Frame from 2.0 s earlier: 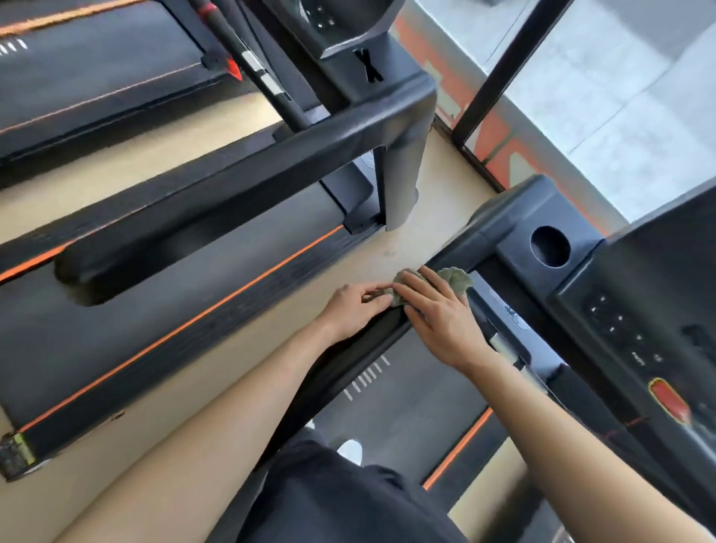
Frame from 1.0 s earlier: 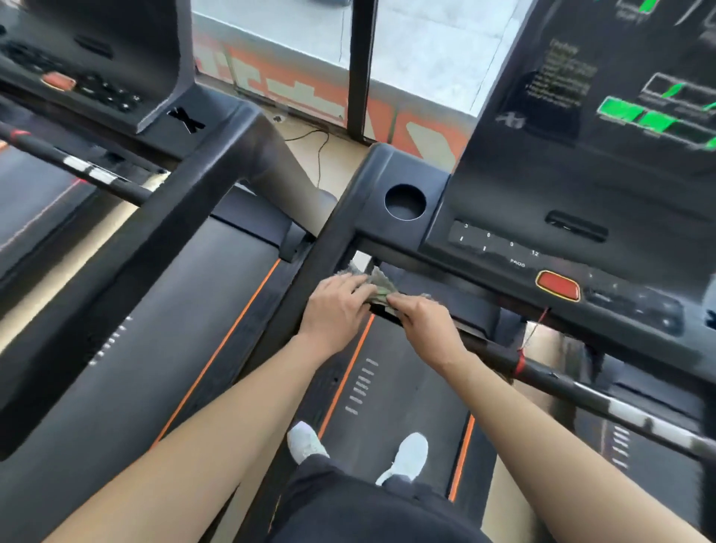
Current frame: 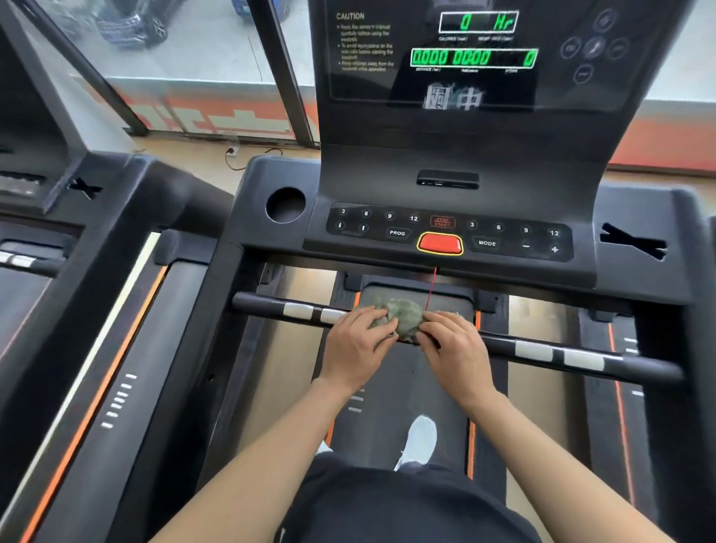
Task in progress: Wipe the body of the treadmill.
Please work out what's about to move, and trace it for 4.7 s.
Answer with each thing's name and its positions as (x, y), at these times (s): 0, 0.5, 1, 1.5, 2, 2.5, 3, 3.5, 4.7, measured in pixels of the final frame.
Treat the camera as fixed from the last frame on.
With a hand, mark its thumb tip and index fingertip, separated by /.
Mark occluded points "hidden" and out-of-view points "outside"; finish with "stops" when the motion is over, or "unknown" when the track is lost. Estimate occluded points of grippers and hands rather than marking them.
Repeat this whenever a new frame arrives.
green cleaning cloth: (401, 317) (334, 309) (265, 311) (252, 307) (253, 307) (324, 317) (384, 327) (417, 334) (368, 323)
left hand: (391, 334)/(391, 323) (322, 324)/(323, 315) (259, 331)/(256, 328) (251, 321)/(254, 316) (257, 314)/(254, 312) (326, 327)/(332, 329) (384, 339)/(393, 345) (419, 350)/(425, 360) (349, 320)/(352, 307)
right hand: (421, 332)/(423, 332) (366, 326)/(361, 322) (297, 308)/(283, 308) (263, 288)/(254, 291) (265, 295)/(261, 292) (335, 304)/(332, 305) (393, 313)/(391, 313) (430, 326)/(428, 323) (385, 326)/(403, 330)

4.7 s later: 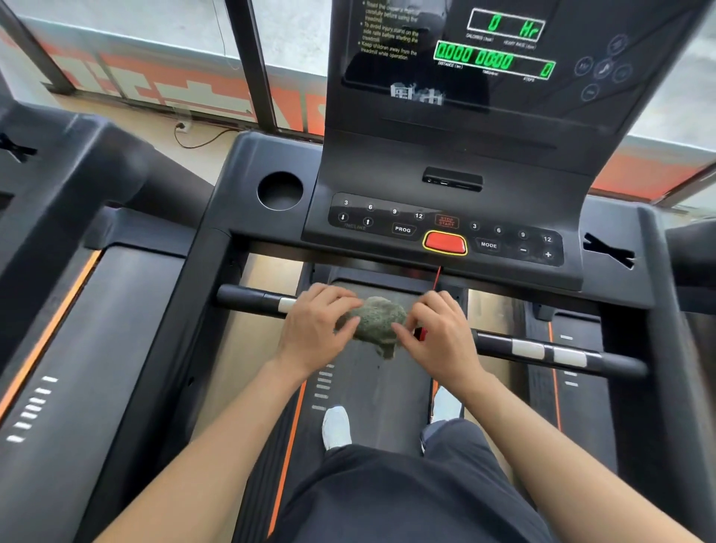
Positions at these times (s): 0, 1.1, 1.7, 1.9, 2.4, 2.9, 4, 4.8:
green cleaning cloth: (376, 321) (334, 316) (265, 303) (282, 306) (364, 325) (387, 330) (318, 323) hidden
left hand: (355, 318)/(357, 304) (317, 327)/(323, 298) (245, 320)/(243, 289) (265, 323)/(257, 290) (344, 334)/(346, 305) (367, 345)/(368, 347) (280, 321)/(298, 319) (230, 310)/(251, 296)
right hand: (395, 325)/(413, 328) (347, 330)/(346, 309) (284, 317)/(275, 291) (301, 321)/(293, 294) (380, 341)/(376, 311) (406, 349)/(402, 328) (391, 337)/(380, 308) (396, 343)/(405, 320)

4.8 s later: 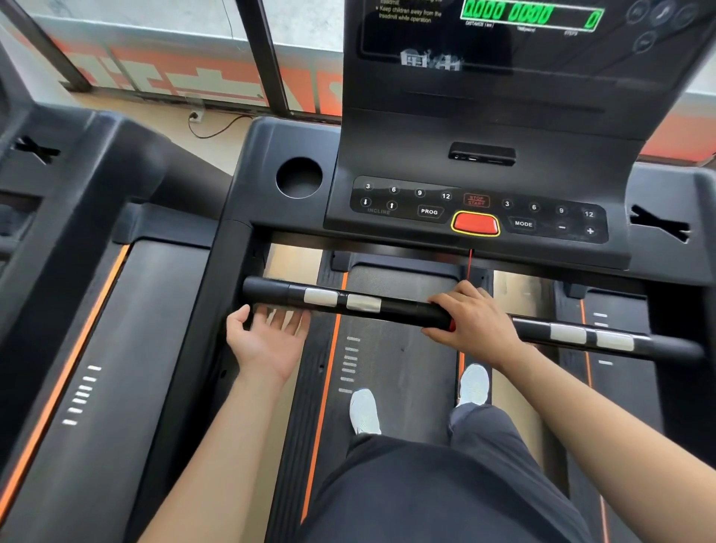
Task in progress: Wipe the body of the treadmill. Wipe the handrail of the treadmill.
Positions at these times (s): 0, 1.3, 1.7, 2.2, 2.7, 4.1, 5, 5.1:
green cleaning cloth: hidden (443, 337) (445, 320) (461, 312) (478, 341) (517, 323) (658, 343) (655, 342)
left hand: (257, 303)/(276, 287) (402, 321)/(431, 324) (454, 291)/(452, 314) (452, 308)/(450, 303) (465, 339)/(461, 337) (492, 331)/(500, 313) (627, 353)/(648, 340) (625, 353)/(645, 344)
right hand: (426, 331)/(434, 306) (482, 336)/(486, 317) (464, 317)/(450, 298) (476, 309)/(467, 299) (488, 355)/(482, 346) (525, 335)/(523, 316) (684, 367)/(683, 345) (677, 366)/(680, 346)

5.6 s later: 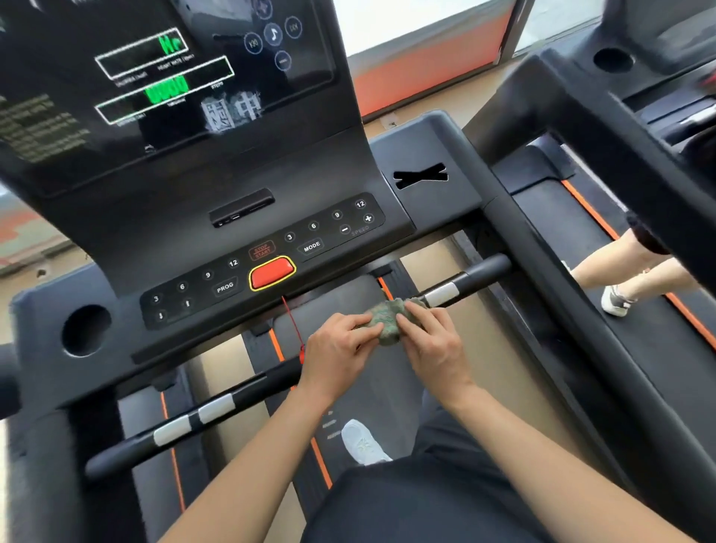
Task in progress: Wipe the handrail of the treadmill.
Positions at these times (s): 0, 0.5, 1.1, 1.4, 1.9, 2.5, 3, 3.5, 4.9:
green cleaning cloth: (389, 319) (348, 356) (345, 348) (340, 350) (348, 347) (469, 287) (492, 271) (491, 271) (505, 192)
left hand: (377, 339)/(380, 329) (343, 373)/(344, 367) (330, 350)/(332, 341) (326, 358)/(325, 346) (344, 341)/(344, 335) (459, 288)/(456, 280) (492, 259)/(488, 259) (485, 268)/(482, 271) (487, 179)/(487, 177)
right hand: (407, 328)/(404, 316) (372, 366)/(369, 364) (363, 347)/(348, 351) (338, 374)/(323, 361) (352, 359)/(350, 345) (471, 299)/(468, 286) (491, 276)/(493, 266) (479, 284)/(479, 278) (538, 184)/(538, 179)

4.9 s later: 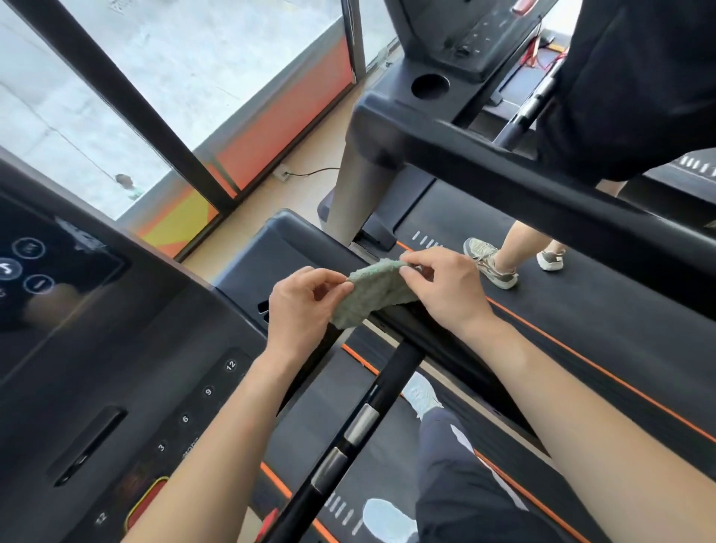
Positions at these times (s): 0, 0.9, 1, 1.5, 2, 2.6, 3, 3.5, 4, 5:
green cleaning cloth: (374, 290) (323, 284) (312, 265) (315, 248) (311, 261) (284, 241) (307, 275) (321, 282) (278, 249) (409, 326)
left hand: (348, 285)/(347, 284) (296, 281)/(303, 277) (275, 256)/(282, 256) (295, 310)/(296, 309) (325, 278)/(308, 245) (294, 259)/(269, 232) (321, 304)/(293, 270) (332, 309)/(306, 270) (289, 276)/(256, 244) (393, 340)/(407, 288)
right hand: (401, 268)/(401, 260) (361, 260)/(355, 252) (347, 238)/(344, 230) (365, 276)/(354, 268) (333, 286)/(328, 237) (299, 264)/(282, 216) (324, 306)/(313, 257) (343, 297)/(343, 253) (291, 264)/(286, 218) (422, 356)/(442, 300)

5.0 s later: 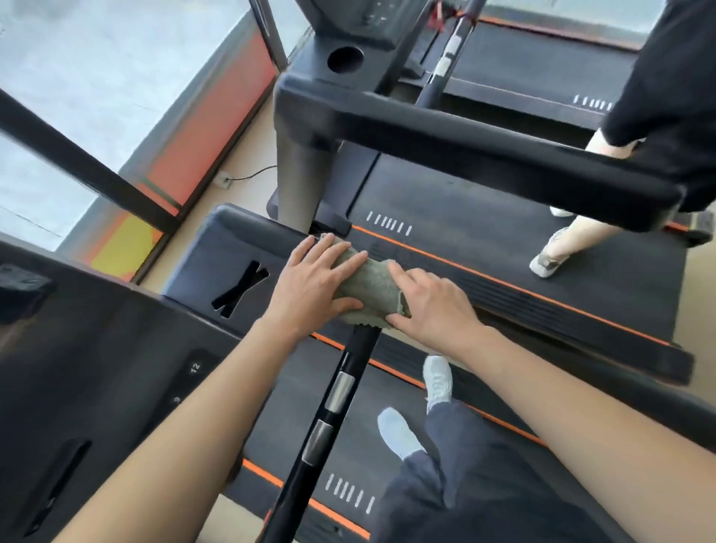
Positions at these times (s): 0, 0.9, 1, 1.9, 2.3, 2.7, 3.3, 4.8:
green cleaning cloth: (367, 290) (558, 368) (596, 385) (684, 433) (699, 435) (703, 424) (597, 376) (343, 263)
left hand: (356, 307)/(359, 254) (556, 386)/(544, 332) (595, 394)/(581, 346) outside outside/(712, 427) outside/(695, 406) (599, 376)/(581, 355) (345, 250)/(332, 258)
right hand: (385, 314)/(393, 258) (571, 408)/(590, 344) (603, 424)/(626, 360) (676, 459)/(695, 411) outside outside/(701, 398) (602, 367)/(574, 355) (365, 263)/(349, 261)

